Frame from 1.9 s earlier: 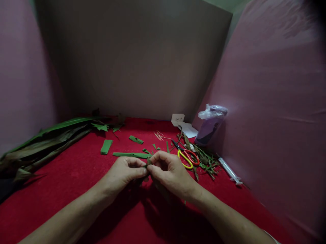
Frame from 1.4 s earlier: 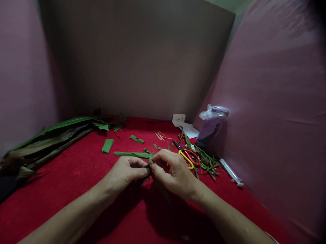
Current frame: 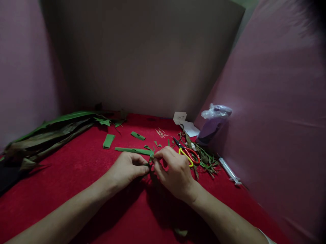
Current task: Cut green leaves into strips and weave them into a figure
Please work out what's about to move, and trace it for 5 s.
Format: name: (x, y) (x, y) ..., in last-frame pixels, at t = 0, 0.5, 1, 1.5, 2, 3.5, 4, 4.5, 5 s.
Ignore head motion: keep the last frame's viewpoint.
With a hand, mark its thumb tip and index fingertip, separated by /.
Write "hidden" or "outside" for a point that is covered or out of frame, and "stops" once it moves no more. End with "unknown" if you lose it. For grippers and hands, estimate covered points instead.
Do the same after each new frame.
woven green leaf figure: (151, 165) (150, 165) (148, 167) (150, 164) (151, 162) (149, 158) (150, 160) (153, 164) (150, 160)
left hand: (152, 169)/(149, 171) (147, 168)/(150, 171) (146, 171)/(148, 174) (151, 168)/(148, 168) (152, 166)/(149, 167) (150, 158)/(149, 158) (151, 161)/(151, 162) (155, 169)/(156, 165) (152, 161)/(151, 158)
right hand: (157, 159)/(155, 161) (157, 159)/(156, 161) (155, 163)/(149, 161) (153, 161)/(151, 158) (154, 158)/(151, 154) (160, 160)/(158, 166) (158, 158)/(151, 154) (156, 154)/(158, 161) (152, 156)/(151, 156)

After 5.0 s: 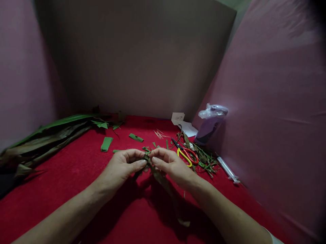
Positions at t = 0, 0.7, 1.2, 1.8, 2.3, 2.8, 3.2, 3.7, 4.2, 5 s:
left hand: (149, 162)/(149, 160) (147, 159)/(146, 153) (150, 162)/(150, 158) (151, 164)/(150, 161) (151, 160)/(149, 156) (152, 164)/(152, 161) (152, 161)/(148, 163) (149, 156)/(147, 162) (153, 164)/(149, 162) (151, 164)/(149, 155)
right hand: (150, 158)/(149, 158) (149, 163)/(154, 167) (150, 161)/(152, 165) (150, 161)/(154, 165) (150, 160)/(153, 163) (150, 159)/(155, 165) (148, 163)/(154, 168) (149, 161)/(154, 165) (149, 160)/(154, 164) (150, 158)/(156, 163)

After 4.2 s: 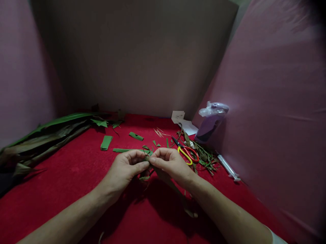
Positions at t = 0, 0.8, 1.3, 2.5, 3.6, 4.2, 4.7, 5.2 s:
woven green leaf figure: (149, 163) (148, 161) (149, 160) (147, 160) (140, 153) (143, 152) (150, 157) (151, 160)
left hand: (154, 162)/(150, 160) (151, 162)/(149, 154) (151, 161)/(150, 155) (150, 159)/(146, 162) (145, 150)/(142, 150) (146, 150)/(145, 150) (147, 159)/(150, 156) (143, 165)/(156, 170)
right hand: (150, 158)/(154, 163) (151, 157)/(157, 161) (149, 158)/(156, 162) (152, 159)/(154, 163) (151, 158)/(147, 159) (152, 153)/(148, 158) (163, 153)/(154, 150) (161, 154)/(157, 154)

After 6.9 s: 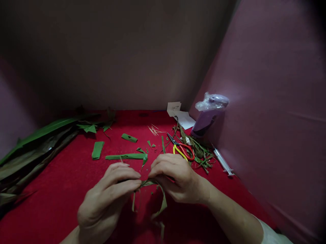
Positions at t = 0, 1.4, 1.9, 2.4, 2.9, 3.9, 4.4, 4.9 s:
woven green leaf figure: (144, 183) (139, 174) (139, 174) (141, 177) (149, 194) (144, 198) (141, 182) (127, 160)
left hand: (129, 188)/(141, 186) (140, 173)/(138, 169) (140, 172)/(140, 171) (142, 178)/(140, 172) (145, 194)/(155, 202) (133, 214)/(145, 208) (125, 191)/(139, 187) (125, 162)/(126, 162)
right hand: (156, 178)/(149, 182) (145, 172)/(146, 176) (144, 172)/(145, 173) (150, 173)/(145, 176) (159, 171)/(153, 176) (167, 213)/(156, 219) (161, 184)/(147, 178) (186, 130)/(187, 126)

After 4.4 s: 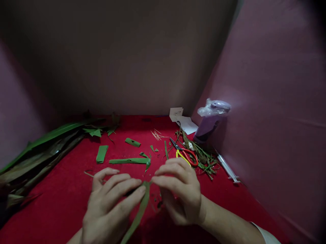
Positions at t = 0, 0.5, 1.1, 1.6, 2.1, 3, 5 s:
woven green leaf figure: (146, 186) (131, 166) (124, 169) stops
purple steel tumbler: (208, 125) (208, 125) (209, 124) (193, 139) (136, 215) hidden hidden
purple lid with plastic wrap: (216, 108) (216, 108) (215, 107) (200, 105) (130, 169) hidden (204, 146)
left hand: (131, 193)/(145, 190) (130, 166)/(130, 166) (109, 149)/(107, 144) (135, 166)/(134, 155) (158, 203)/(148, 183) unknown
right hand: (166, 187)/(153, 181) (189, 134)/(190, 131) (198, 124)/(214, 123) (182, 141)/(194, 130) (153, 240)/(148, 180) unknown

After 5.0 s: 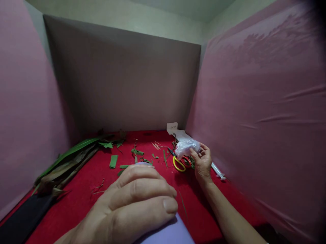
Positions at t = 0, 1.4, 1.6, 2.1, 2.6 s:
purple steel tumbler: hidden (162, 204) (160, 213) (155, 210) (151, 208)

